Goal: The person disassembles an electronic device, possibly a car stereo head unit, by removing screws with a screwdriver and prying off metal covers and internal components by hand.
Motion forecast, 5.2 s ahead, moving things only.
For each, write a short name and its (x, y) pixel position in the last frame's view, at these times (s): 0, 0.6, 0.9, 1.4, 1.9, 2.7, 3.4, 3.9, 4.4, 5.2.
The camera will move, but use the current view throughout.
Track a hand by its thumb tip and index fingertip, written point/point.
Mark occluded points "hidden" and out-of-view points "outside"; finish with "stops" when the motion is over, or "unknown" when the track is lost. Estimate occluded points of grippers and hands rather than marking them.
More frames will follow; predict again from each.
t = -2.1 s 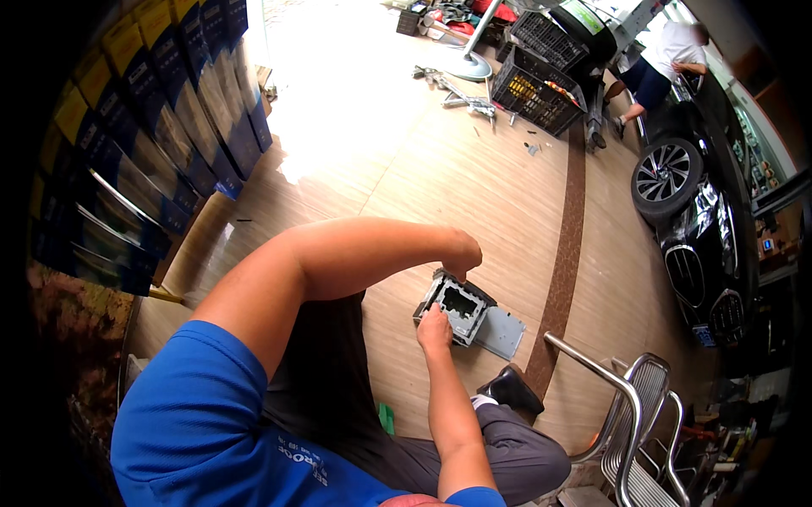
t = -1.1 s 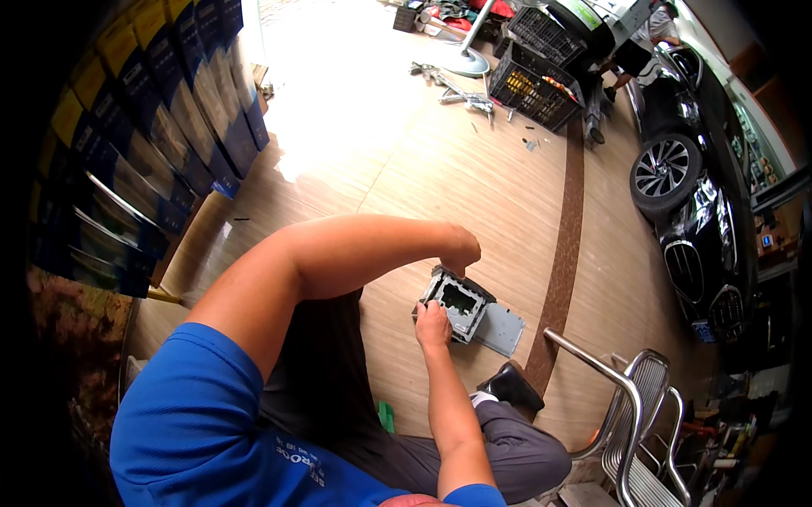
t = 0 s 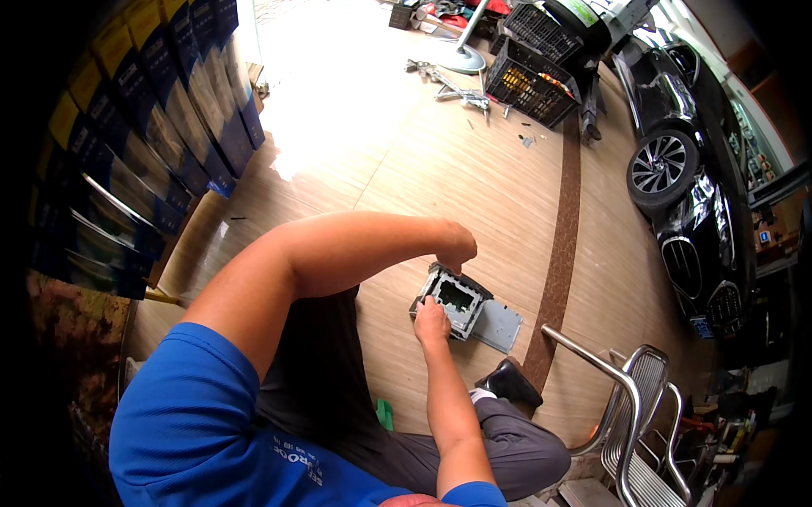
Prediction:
screwdriver: (417, 311) (418, 311) (419, 309) (418, 310) (418, 311) (447, 306) (448, 348) (441, 348) (451, 347) (441, 347)
right hand: (420, 305)/(427, 305) (422, 309)/(424, 303) (424, 310)/(429, 309) (422, 310)/(423, 304) (424, 309)/(424, 301) (445, 305)/(450, 296) (457, 315)/(461, 310) (434, 320)/(459, 303) (435, 322)/(454, 310) (429, 323)/(444, 316)

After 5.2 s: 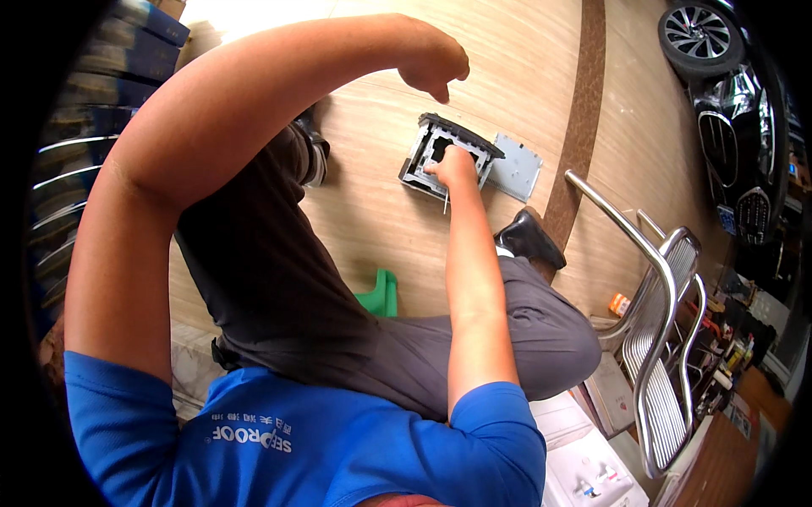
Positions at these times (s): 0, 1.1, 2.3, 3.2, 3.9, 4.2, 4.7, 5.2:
metal bracket with cutout: (448, 155) (455, 160) (450, 163) (532, 125) (499, 100) (511, 111) stops
screwdriver: (447, 199) hidden (466, 204) (520, 162) (488, 135) (501, 143) (480, 184) (440, 191)
left hand: (440, 98)/(448, 78) (437, 102)/(445, 79) (434, 93)/(450, 69) (441, 99)/(459, 74) (443, 108)/(460, 89) (467, 119)/(470, 99) (473, 124)/(472, 105) (457, 117)/(462, 98)
right hand: (428, 171)/(447, 161) (422, 190)/(440, 165) (434, 187)/(446, 172) (522, 128)/(525, 124) (491, 105)/(494, 94) (489, 107)/(486, 101) (457, 151)/(452, 150) (428, 169)/(423, 166)

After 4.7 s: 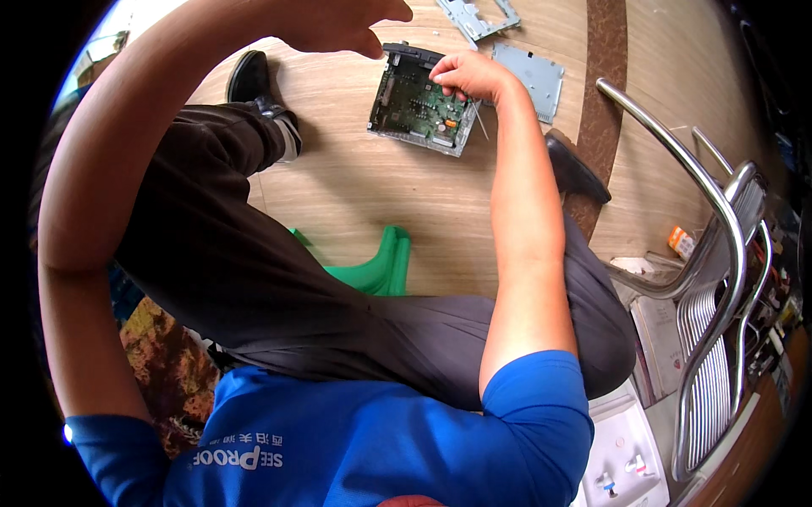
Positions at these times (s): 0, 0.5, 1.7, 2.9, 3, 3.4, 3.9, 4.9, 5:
screwdriver: (477, 114) (436, 130) (448, 128) (439, 89) (443, 88) (439, 98) (430, 104) (401, 98) (401, 98)
left hand: (382, 49)/(386, 23) (361, 48)/(372, 19) (360, 46)/(362, 20) (341, 48)/(366, 10) (345, 50)/(370, 11) (356, 50)/(374, 16) (354, 50)/(370, 16) (336, 50)/(356, 12) (334, 51)/(352, 14)
right hand: (436, 80)/(431, 80) (413, 107)/(409, 106) (416, 106)/(413, 102) (438, 75)/(432, 69) (439, 75)/(435, 72) (442, 96)/(434, 91) (421, 107)/(420, 103) (389, 107)/(391, 99) (389, 108)/(391, 100)

